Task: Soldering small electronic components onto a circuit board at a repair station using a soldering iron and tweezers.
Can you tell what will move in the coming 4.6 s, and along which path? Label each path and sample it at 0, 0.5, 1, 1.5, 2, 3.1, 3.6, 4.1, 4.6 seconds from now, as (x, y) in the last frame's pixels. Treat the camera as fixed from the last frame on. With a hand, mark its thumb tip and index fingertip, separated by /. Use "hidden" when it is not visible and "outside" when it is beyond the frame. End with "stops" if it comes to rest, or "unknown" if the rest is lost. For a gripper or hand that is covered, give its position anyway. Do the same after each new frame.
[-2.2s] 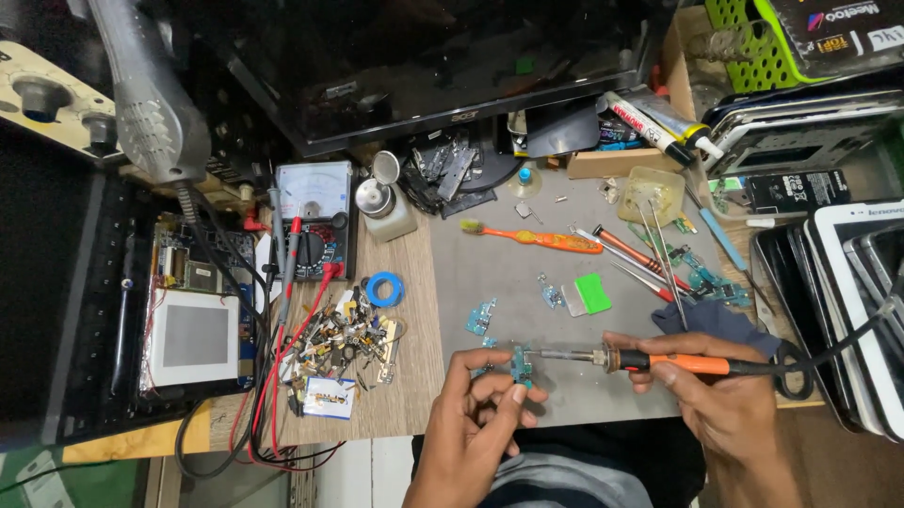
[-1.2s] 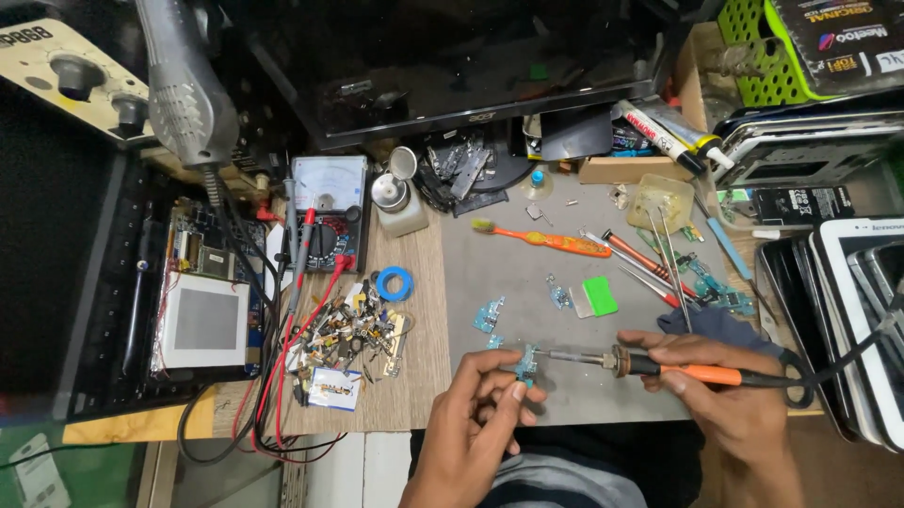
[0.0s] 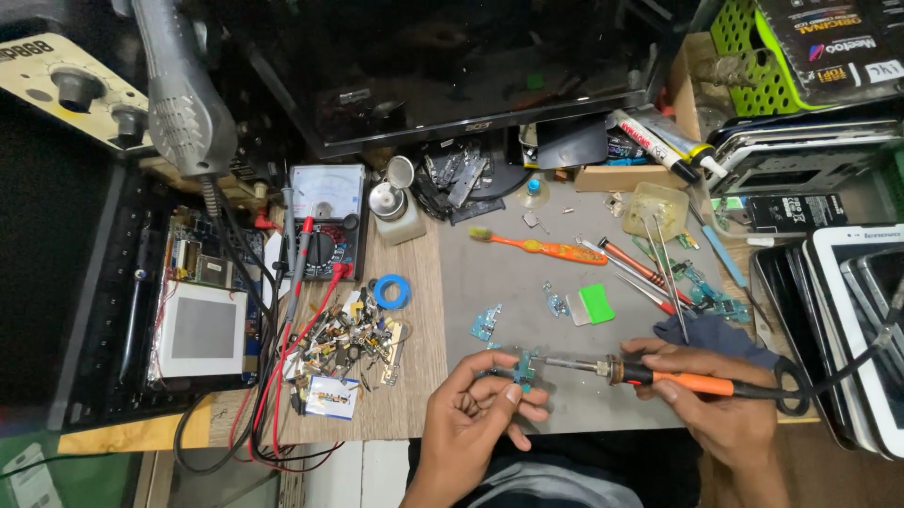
right hand: (657, 387)/(651, 363) (669, 370)/(656, 354) stops

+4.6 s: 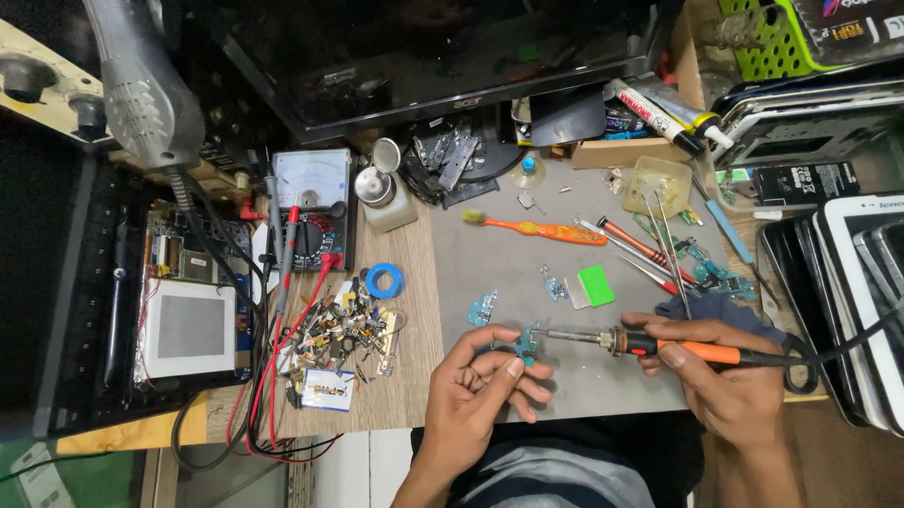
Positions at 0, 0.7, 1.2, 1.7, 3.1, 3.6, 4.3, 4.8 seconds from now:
right hand: (664, 348)/(654, 332) (664, 348)/(654, 332) (664, 348)/(654, 333) (663, 348)/(654, 334) (658, 356)/(654, 337) (658, 366)/(658, 344) (661, 375)/(660, 355) (658, 377)/(656, 352)

